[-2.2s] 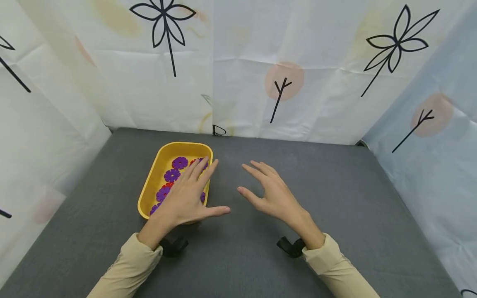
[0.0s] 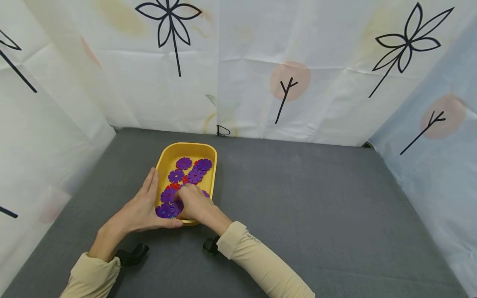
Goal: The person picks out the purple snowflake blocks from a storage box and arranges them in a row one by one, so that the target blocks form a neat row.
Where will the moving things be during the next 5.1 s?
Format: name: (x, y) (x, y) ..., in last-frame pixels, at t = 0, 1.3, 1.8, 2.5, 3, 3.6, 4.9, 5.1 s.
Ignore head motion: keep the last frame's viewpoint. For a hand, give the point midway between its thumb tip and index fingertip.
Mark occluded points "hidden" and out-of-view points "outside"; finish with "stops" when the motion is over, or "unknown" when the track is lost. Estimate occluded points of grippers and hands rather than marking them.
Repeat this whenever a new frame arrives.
purple snowflake block: (177, 205) (198, 178) (229, 174) (231, 185) stops
right hand: (171, 212) (192, 180) (221, 175) (224, 186) (218, 177) (168, 201) (166, 210) (166, 212)

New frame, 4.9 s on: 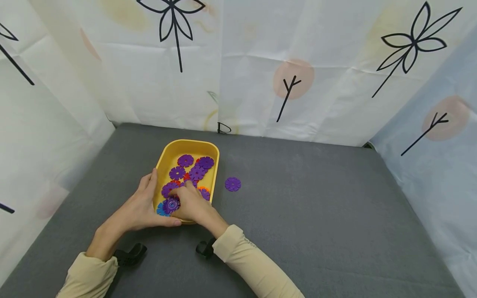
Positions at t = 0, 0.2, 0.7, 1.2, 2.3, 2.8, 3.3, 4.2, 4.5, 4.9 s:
purple snowflake block: (171, 204) (172, 206) (173, 203) (171, 198) (221, 174) (247, 178) (251, 182) stops
right hand: (165, 207) (166, 210) (166, 208) (162, 202) (216, 176) (242, 179) (248, 183) (246, 180) (234, 172) (199, 178)

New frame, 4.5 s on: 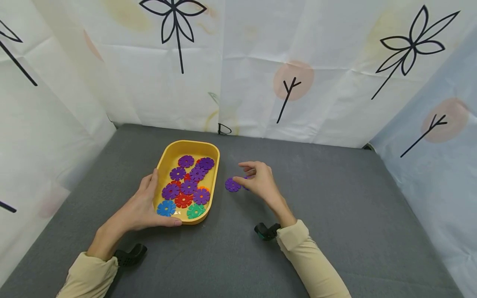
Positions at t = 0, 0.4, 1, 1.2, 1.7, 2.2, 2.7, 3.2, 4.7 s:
purple snowflake block: (202, 196) (202, 196) (202, 196) (202, 196) (187, 201) (184, 199) (183, 195) (180, 199) (178, 193)
right hand: (234, 173) (199, 179) (174, 193) (175, 196) (177, 202) (178, 204) (175, 200) (174, 202) (171, 197)

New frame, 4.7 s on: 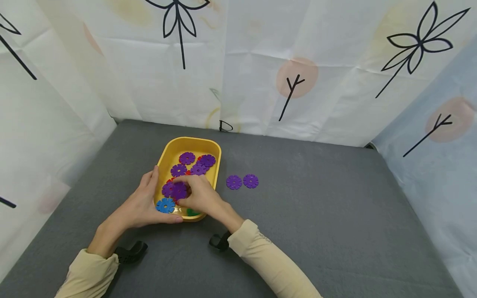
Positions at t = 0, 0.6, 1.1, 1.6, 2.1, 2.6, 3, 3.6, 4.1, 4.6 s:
purple snowflake block: (180, 191) (211, 180) (250, 177) (267, 179) (268, 181) stops
right hand: (171, 194) (205, 183) (245, 179) (262, 180) (264, 182) (256, 181) (242, 175) (190, 179) (176, 184) (178, 189)

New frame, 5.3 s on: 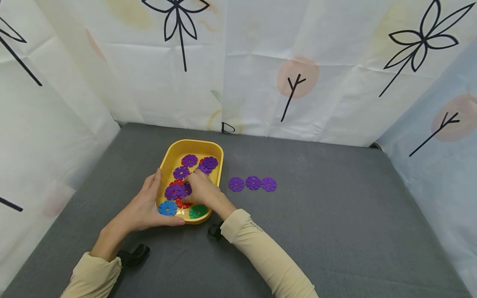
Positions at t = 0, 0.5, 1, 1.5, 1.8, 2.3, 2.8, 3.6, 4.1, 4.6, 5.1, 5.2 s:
purple snowflake block: (185, 190) (184, 191) (184, 189) (182, 186) (184, 182) (215, 176) (250, 176) (286, 185) stops
right hand: (180, 193) (178, 196) (177, 193) (175, 189) (177, 186) (209, 178) (245, 178) (283, 185) stops

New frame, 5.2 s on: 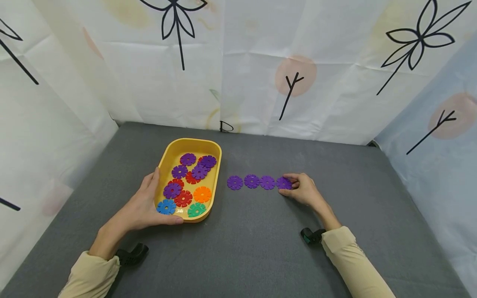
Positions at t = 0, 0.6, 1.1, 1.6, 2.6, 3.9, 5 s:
right hand: (281, 184) (281, 184) (279, 183) (258, 176) (169, 185) (167, 193) (163, 190)

